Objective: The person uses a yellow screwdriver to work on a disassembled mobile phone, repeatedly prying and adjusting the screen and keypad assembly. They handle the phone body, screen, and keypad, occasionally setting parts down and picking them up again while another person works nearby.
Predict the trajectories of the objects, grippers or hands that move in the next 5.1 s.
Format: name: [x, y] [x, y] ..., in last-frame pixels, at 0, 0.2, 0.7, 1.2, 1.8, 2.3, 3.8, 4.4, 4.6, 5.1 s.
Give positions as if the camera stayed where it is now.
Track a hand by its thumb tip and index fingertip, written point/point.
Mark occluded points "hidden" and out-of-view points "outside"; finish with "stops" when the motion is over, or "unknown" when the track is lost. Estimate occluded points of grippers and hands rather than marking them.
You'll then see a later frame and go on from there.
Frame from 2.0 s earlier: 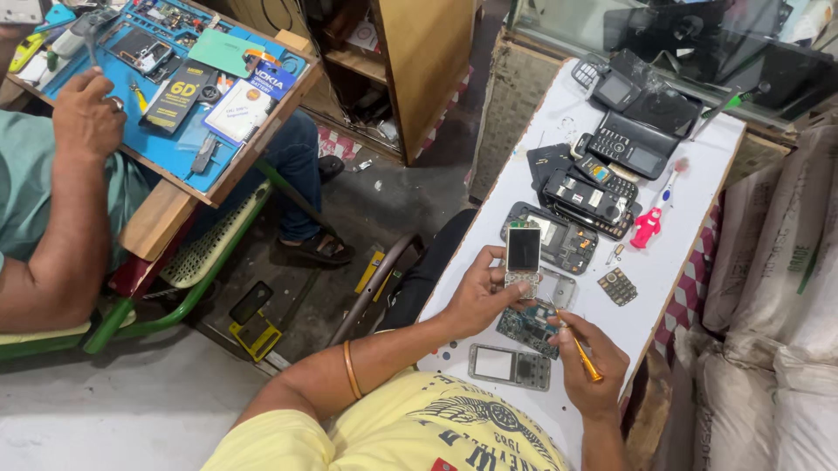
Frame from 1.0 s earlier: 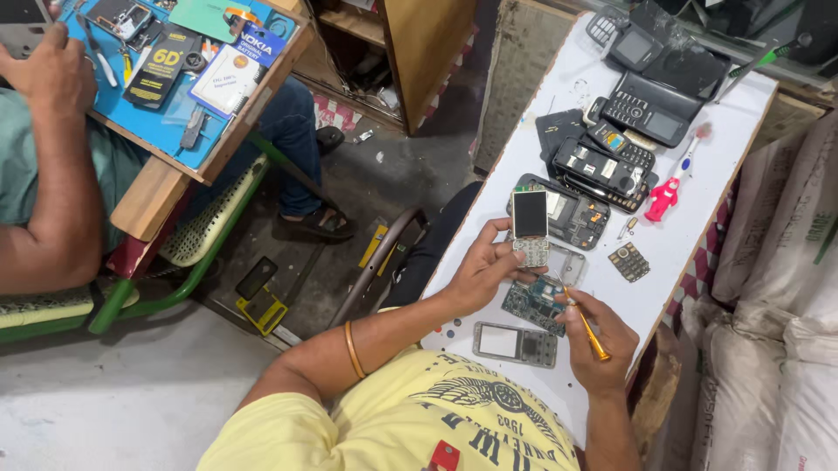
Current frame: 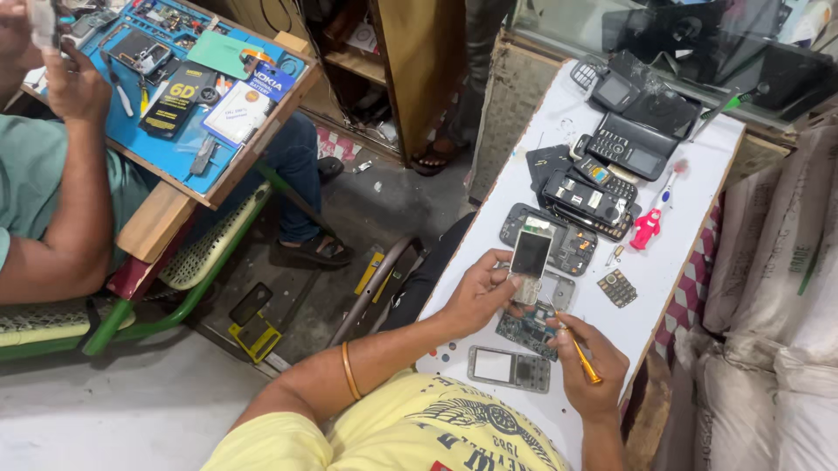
phone board with screen and keypad contacts: [529, 263] [527, 263] [530, 273] [522, 259] [521, 261] [518, 253] [537, 278] [563, 307] stops
left hand: [516, 282]/[521, 262] [520, 284]/[519, 261] [523, 291]/[523, 269] [521, 289]/[516, 258] [518, 288]/[516, 258] [518, 284]/[510, 254] [530, 305]/[532, 278] [539, 329]/[550, 302] [536, 319]/[551, 297] [537, 327]/[546, 315]

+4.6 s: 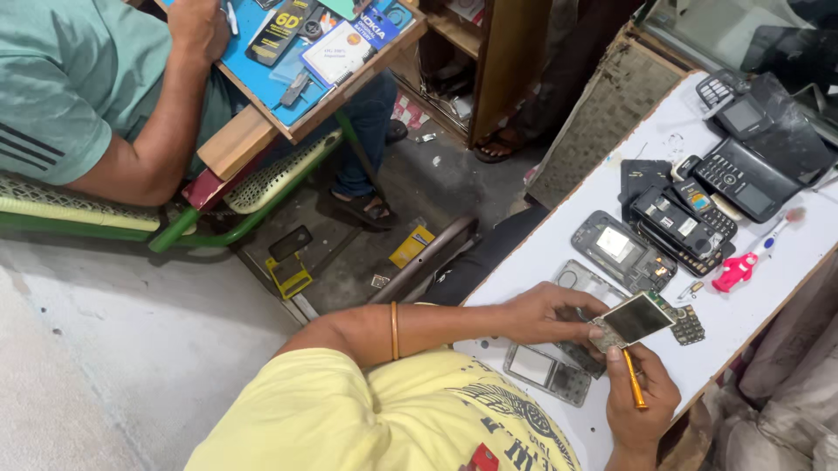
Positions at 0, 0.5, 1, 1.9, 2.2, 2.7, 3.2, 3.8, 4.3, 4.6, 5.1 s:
yellow screwdriver: [631, 377] [635, 380] [634, 374] [637, 376] [631, 376] [626, 374] [632, 373] [626, 375] [623, 377] [597, 372] [630, 396]
phone board with screen and keypad contacts: [627, 326] [619, 326] [629, 321] [631, 321] [621, 322] [622, 321] [624, 319] [613, 314] [615, 313] [603, 306] [580, 290]
left hand: [593, 333]/[613, 316] [591, 341]/[602, 331] [588, 337]/[606, 315] [595, 341]/[613, 317] [592, 342]/[605, 323] [596, 337]/[607, 322] [592, 338]/[605, 325] [591, 324]/[605, 282] [590, 336]/[607, 284] [593, 325]/[610, 307] [567, 268]/[608, 293]
right hand: [615, 353]/[619, 344] [617, 350]/[623, 344] [613, 352]/[621, 334] [616, 352]/[626, 333] [610, 352]/[619, 335] [608, 352]/[615, 334] [611, 353]/[621, 338] [606, 354]/[608, 336] [601, 350]/[612, 337] [576, 351]/[600, 337] [625, 369]/[632, 354]

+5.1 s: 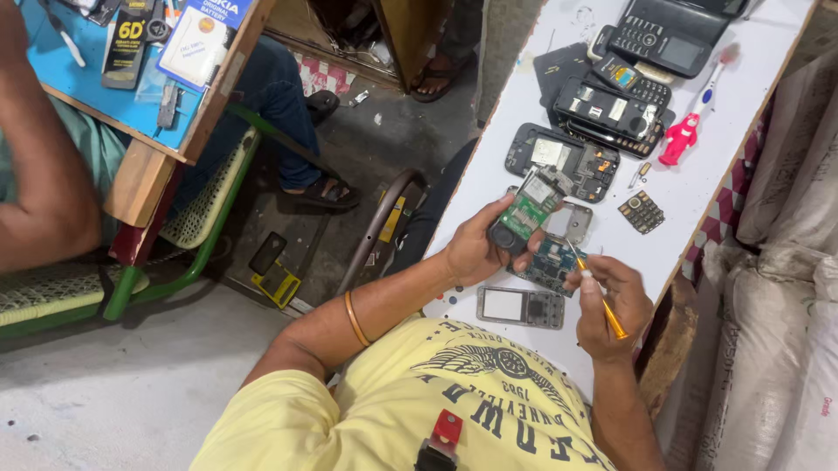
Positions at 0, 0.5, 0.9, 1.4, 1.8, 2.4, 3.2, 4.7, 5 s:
yellow screwdriver: [602, 302] [591, 293] [604, 294] [609, 293] [612, 290] [604, 285] [603, 292] [617, 286] [614, 290]
phone board with screen and keypad contacts: [526, 212] [540, 234] [545, 243] [541, 244] [537, 236] [536, 228] [541, 229] [523, 194] [510, 187]
left hand: [506, 194]/[556, 205] [528, 223]/[544, 249] [538, 234]/[552, 256] [536, 231]/[551, 254] [531, 226]/[547, 251] [526, 215]/[547, 219] [532, 220]/[555, 222] [532, 225]/[525, 163] [510, 193]/[508, 156]
right hand: [591, 277]/[595, 260] [568, 272]/[575, 258] [585, 270]/[584, 259] [587, 271]/[587, 259] [593, 266]/[594, 254] [589, 268]/[594, 248] [588, 268]/[591, 258] [601, 263]/[605, 252] [595, 265]/[601, 252]

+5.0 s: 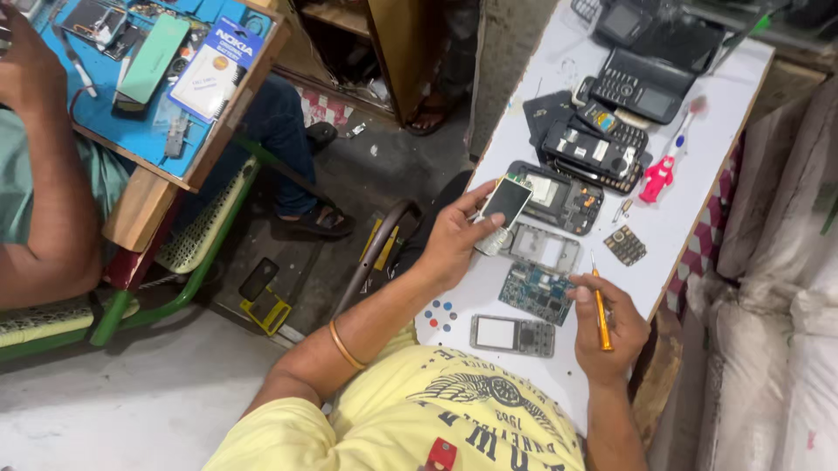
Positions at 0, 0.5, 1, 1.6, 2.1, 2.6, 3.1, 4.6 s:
yellow screwdriver: [601, 314] [593, 313] [590, 325] [641, 316] stops
phone board with screen and keypad contacts: [501, 213] [537, 255] [560, 284] [624, 265] [621, 266] [619, 264] stops
grey phone back housing: [540, 245] [540, 245] [540, 245] [545, 244] [541, 241] [544, 200] [562, 191] [575, 193]
blue circuit board: [537, 292] [537, 292] [537, 292] [537, 292] [537, 292] [537, 292] [537, 292] [523, 279]
left hand: [501, 220]/[499, 184] [535, 272]/[543, 233] [554, 301]/[565, 282] [527, 276]/[540, 231] [528, 257]/[543, 218] [523, 220]/[535, 182] [545, 216]/[563, 185] [527, 287]/[542, 265]
right hand: [583, 289]/[588, 277] [564, 293]/[577, 277] [565, 304]/[564, 296] [626, 281]/[625, 271] [622, 286]/[621, 275] [621, 285]/[622, 274] stops

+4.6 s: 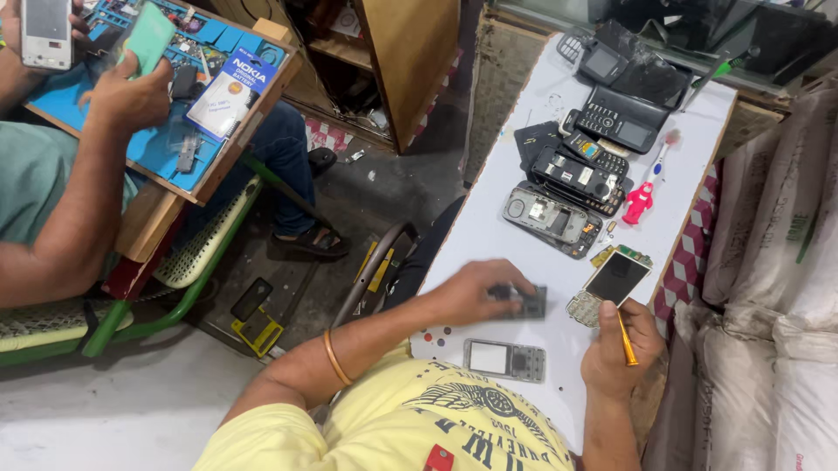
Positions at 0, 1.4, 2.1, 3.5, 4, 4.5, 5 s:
blue circuit board: [516, 301] [520, 236] [527, 263] stops
grey phone front cover: [504, 360] [504, 360] [504, 360] [554, 207] [544, 209] [559, 224] [566, 228]
left hand: [520, 311]/[534, 290] [526, 233]/[534, 216] [527, 314]/[533, 297] [541, 206]/[552, 190] [529, 225]/[532, 183] [520, 231]/[548, 196] [534, 232]/[561, 207]

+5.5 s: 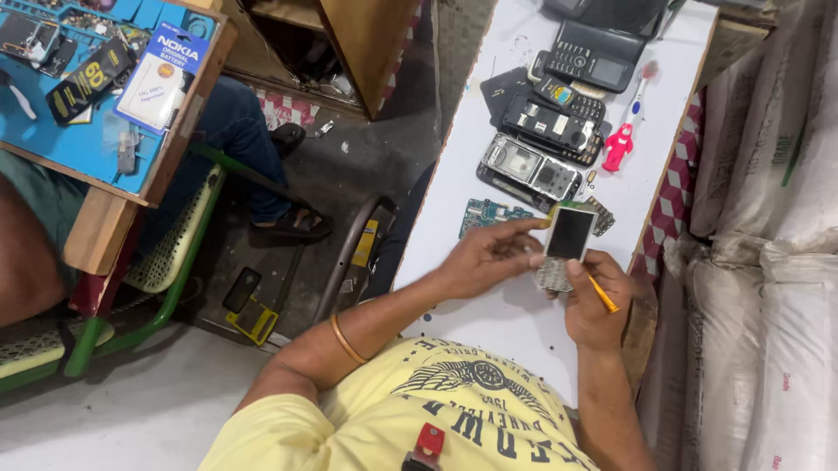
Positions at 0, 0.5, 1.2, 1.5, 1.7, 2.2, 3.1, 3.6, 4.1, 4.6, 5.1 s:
yellow screwdriver: [600, 290] [573, 287] [594, 291] [583, 292] [569, 292] [569, 291] [571, 291] [570, 290] [567, 286] [565, 299] [562, 293]
phone board with screen and keypad contacts: [566, 246] [536, 253] [558, 250] [546, 254] [532, 257] [529, 257] [532, 256] [530, 255] [526, 249] [509, 222] [512, 223]
left hand: [536, 265]/[546, 220] [509, 242]/[519, 232] [389, 181]/[382, 182] [467, 219]/[474, 204] [516, 268]/[522, 239] [516, 266]/[525, 241] [514, 266]/[515, 266] [513, 266]/[523, 257] [508, 253]/[510, 256] [496, 232]/[499, 236] [496, 234]/[497, 240]
right hand: [576, 267]/[568, 256] [547, 270]/[542, 260] [567, 267]/[561, 260] [558, 270]/[553, 262] [545, 273]/[539, 265] [545, 273]/[539, 261] [543, 275]/[540, 264] [541, 272]/[539, 262] [543, 268]/[541, 258] [546, 278]/[543, 262] [542, 272]/[544, 258]

